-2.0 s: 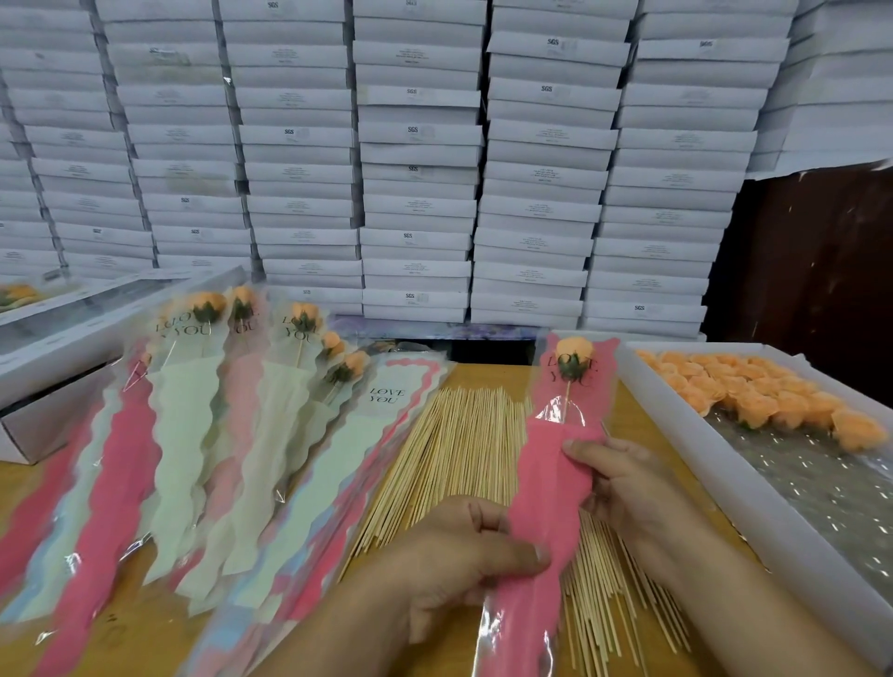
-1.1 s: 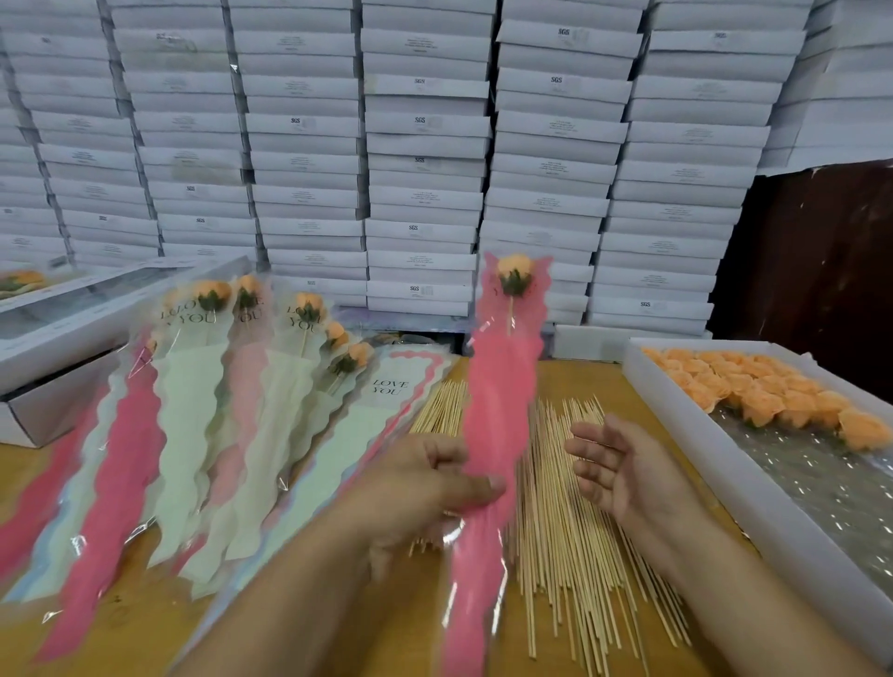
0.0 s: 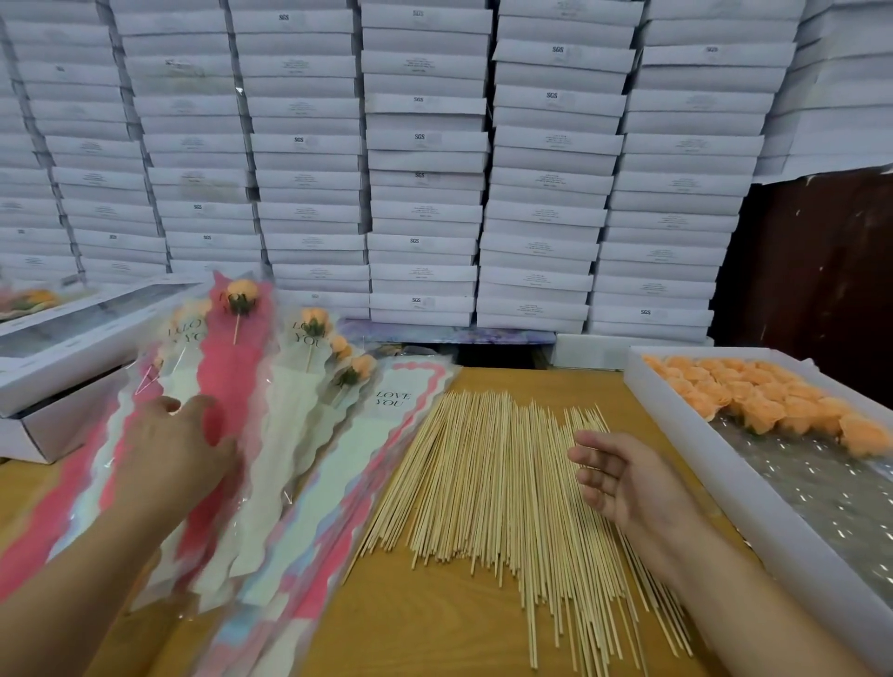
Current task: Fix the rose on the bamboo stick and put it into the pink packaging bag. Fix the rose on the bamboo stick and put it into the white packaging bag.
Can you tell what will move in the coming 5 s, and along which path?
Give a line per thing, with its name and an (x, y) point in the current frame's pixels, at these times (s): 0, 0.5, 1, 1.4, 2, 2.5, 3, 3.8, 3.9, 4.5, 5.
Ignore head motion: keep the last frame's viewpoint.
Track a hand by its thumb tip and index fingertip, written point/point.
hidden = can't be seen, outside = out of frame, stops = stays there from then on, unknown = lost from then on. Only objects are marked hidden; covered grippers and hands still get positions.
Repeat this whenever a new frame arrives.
pink packaging bag with rose: (227, 402) (214, 421) stops
orange rose head: (762, 415) (762, 415) (762, 415) (762, 415) (754, 408) (751, 405) (646, 372) (463, 452) (462, 452) (446, 437) (397, 412)
left hand: (230, 446)/(212, 412) (307, 424)/(290, 402) (520, 499)/(503, 469) (519, 503)/(499, 470) (518, 504)/(502, 470) (518, 503)/(502, 472) (514, 485)/(496, 453) (486, 451)/(479, 469) (485, 451)/(478, 467) (471, 441)/(464, 448) (422, 414)/(427, 418)
right hand: (585, 433)/(567, 435) (583, 432)/(567, 435) (582, 437)/(563, 438) (589, 439)/(573, 429) (745, 415)/(757, 391) (760, 412)/(755, 410) (630, 380)/(640, 323) (514, 473)/(546, 501) (506, 489)/(550, 518) (570, 498)/(593, 521) (583, 467)/(568, 463)

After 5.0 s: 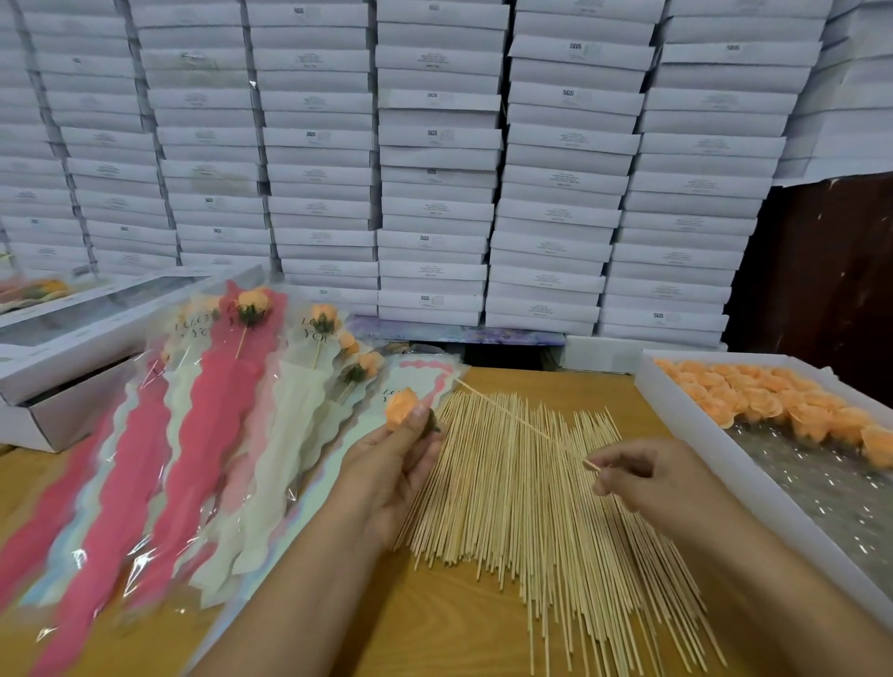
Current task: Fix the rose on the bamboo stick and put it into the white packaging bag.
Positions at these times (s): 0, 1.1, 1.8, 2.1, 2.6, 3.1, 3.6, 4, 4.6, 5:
orange rose head: (405, 410) (388, 410) (389, 411) (391, 411) (396, 411) (394, 413) (391, 416) (394, 415) (411, 422) (469, 363)
bamboo stick: (572, 452) (581, 472) (582, 472) (584, 473) (584, 475) (583, 470) (579, 478) (581, 475) (572, 553) (566, 517)
left hand: (430, 413)/(435, 418) (409, 404)/(415, 414) (410, 404)/(416, 415) (412, 405)/(418, 417) (418, 407)/(423, 418) (415, 410)/(425, 422) (412, 409)/(420, 420) (416, 412)/(421, 422) (427, 414)/(436, 431) (411, 408)/(415, 430)
right hand: (594, 472)/(579, 468) (606, 480)/(594, 484) (603, 477)/(599, 496) (601, 477)/(598, 493) (596, 482)/(594, 489) (595, 466)/(605, 506) (582, 475)/(591, 499) (592, 469)/(597, 505) (570, 565)/(567, 576) (562, 547)/(554, 535)

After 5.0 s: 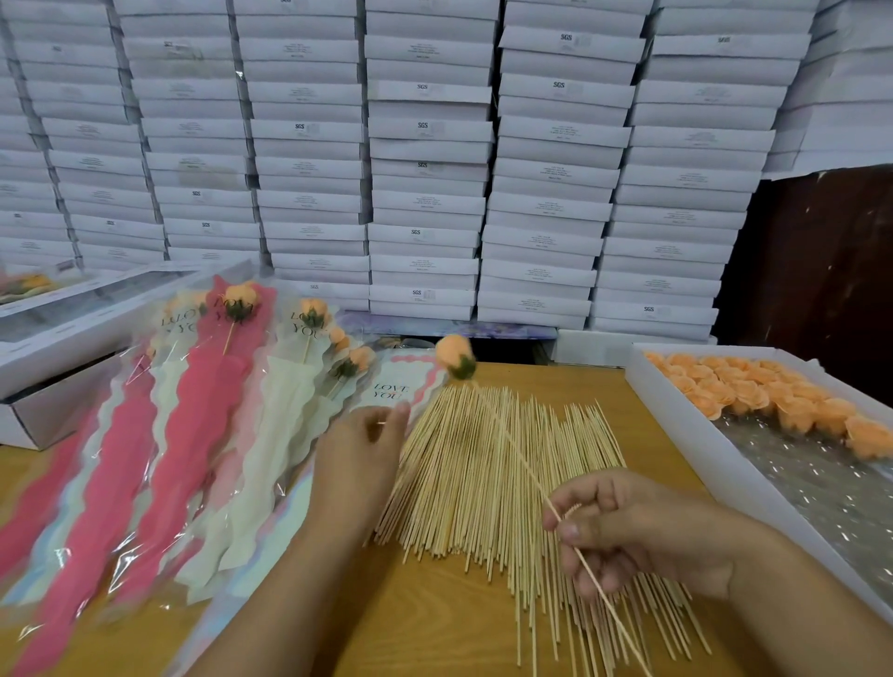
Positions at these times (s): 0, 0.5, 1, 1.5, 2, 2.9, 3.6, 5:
orange rose head: (455, 356) (585, 296) (585, 295) (581, 297) (582, 295) (582, 296) (576, 303) (550, 293)
bamboo stick: (553, 508) (579, 466) (580, 466) (581, 469) (580, 467) (582, 468) (581, 474) (563, 472)
white LOVE YOU packaging bag: (303, 496) (364, 432) (368, 433) (370, 432) (376, 440) (443, 546) (436, 543) (515, 621)
left hand: (399, 401)/(404, 424) (349, 471)/(345, 475) (361, 472)/(347, 481) (336, 462)/(354, 472) (324, 474)/(348, 483) (460, 480)/(425, 462) (442, 476)/(424, 446) (509, 488)/(495, 464)
right hand: (549, 538)/(541, 527) (564, 464)/(556, 456) (566, 459)/(558, 454) (566, 460)/(557, 455) (569, 460)/(558, 453) (568, 461)/(559, 454) (566, 462)/(559, 456) (551, 474)/(533, 466)

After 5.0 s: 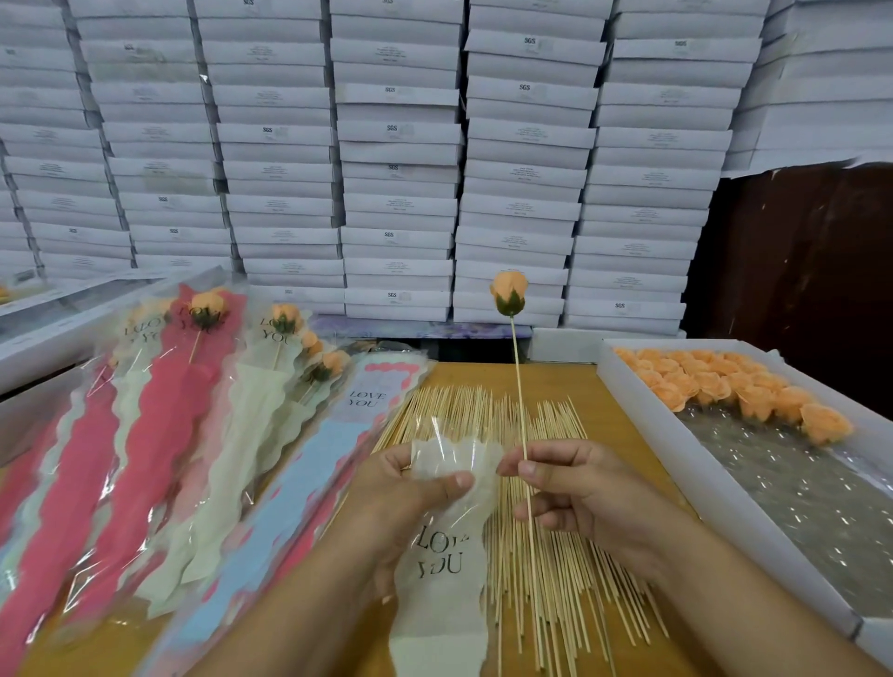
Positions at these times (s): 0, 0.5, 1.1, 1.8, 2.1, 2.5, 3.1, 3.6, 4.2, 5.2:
orange rose head: (509, 292) (581, 230) (583, 157) (519, 229) (527, 243) (503, 256) (502, 292) (486, 360) (486, 388) (460, 445)
bamboo stick: (526, 468) (564, 401) (545, 339) (494, 407) (489, 416) (492, 423) (485, 471) (467, 541) (460, 576) (444, 613)
white LOVE YOU packaging bag: (442, 614) (438, 622) (438, 625) (449, 633) (453, 640) (467, 649) (464, 649) (463, 648) (459, 655) (446, 656)
left hand: (475, 486)/(462, 463) (489, 506)/(465, 469) (486, 509)/(467, 476) (473, 486)/(473, 479) (483, 505)/(481, 483) (493, 520)/(480, 489) (493, 518)/(486, 493) (479, 512)/(473, 487) (484, 509)/(461, 478) (472, 489)/(468, 491)
right hand: (514, 470)/(497, 463) (553, 393)/(547, 382) (535, 329)/(532, 321) (483, 390)/(480, 385) (475, 392)/(468, 398) (487, 371)/(480, 376) (487, 357)/(478, 370) (464, 423)/(459, 442) (468, 429)/(464, 442) (457, 426)/(447, 424)

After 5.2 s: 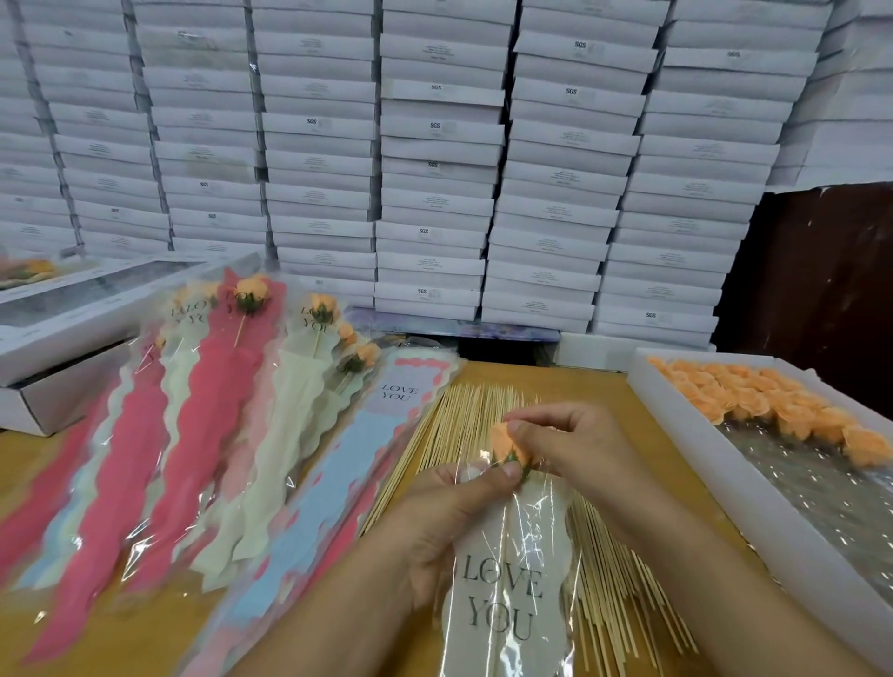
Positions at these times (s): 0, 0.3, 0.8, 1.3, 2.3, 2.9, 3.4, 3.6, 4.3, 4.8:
orange rose head: (511, 444) (511, 458) (507, 512) (491, 542) (505, 483) (573, 432) (548, 405) (580, 391) (479, 286) (263, 262)
bamboo stick: (494, 607) (494, 612) (483, 629) (469, 635) (500, 580) (565, 493) (543, 457) (568, 438) (472, 330) (259, 303)
white LOVE YOU packaging bag: (502, 649) (499, 647) (488, 647) (470, 649) (507, 606) (547, 567) (534, 545) (547, 527) (447, 443) (241, 403)
left hand: (527, 488)/(521, 490) (519, 482)/(520, 476) (528, 486)/(500, 456) (509, 484)/(503, 468) (498, 443)/(500, 448) (552, 570)/(553, 565) (537, 530)/(540, 525) (563, 553)/(556, 550) (454, 449)/(461, 450) (250, 401)/(231, 409)
right hand: (507, 424)/(498, 422) (524, 404)/(496, 424) (525, 400)/(484, 428) (517, 419)/(474, 440) (506, 486)/(507, 488) (578, 423)/(562, 434) (535, 477)/(523, 470) (556, 455)/(547, 451) (581, 430)/(552, 442) (570, 438)/(550, 442)

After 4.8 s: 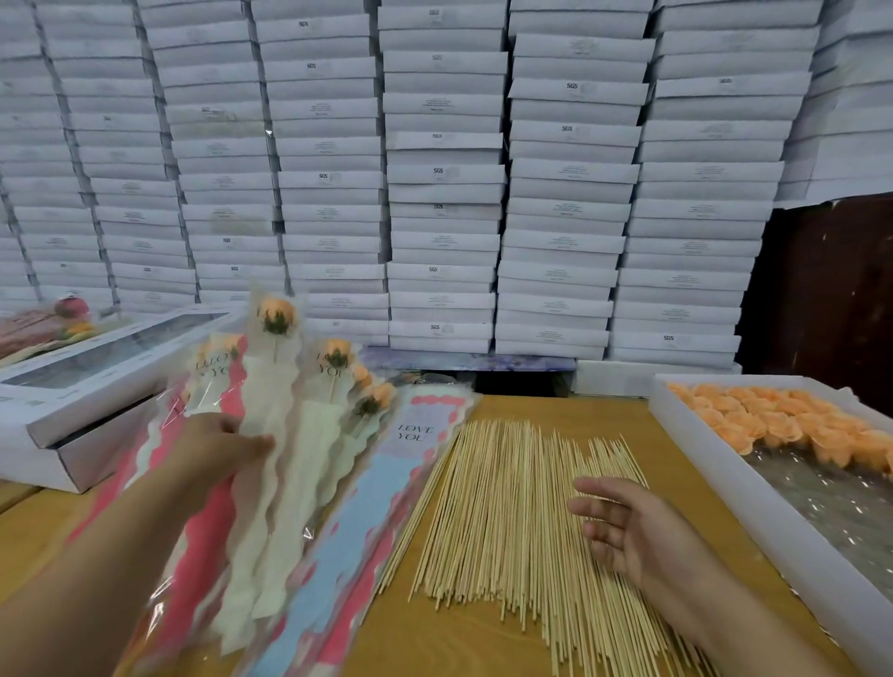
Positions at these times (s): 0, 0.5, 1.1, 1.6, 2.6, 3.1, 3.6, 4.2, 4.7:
orange rose head: (278, 315) (287, 339) (290, 358) (292, 359) (297, 349) (302, 350) (308, 359) stops
bamboo stick: (275, 355) (284, 376) (288, 396) (288, 396) hidden hidden hidden hidden hidden
white LOVE YOU packaging bag: (260, 454) (269, 476) (270, 499) (273, 503) (284, 476) (287, 477) (283, 487) (292, 410) (292, 410)
left hand: (268, 451)/(250, 460) (288, 449)/(244, 435) (293, 458)/(237, 422) (299, 453)/(232, 401) (282, 447)/(256, 394) (279, 442)/(251, 394) (278, 442)/(268, 452) (294, 435)/(270, 409) (313, 428)/(291, 399)

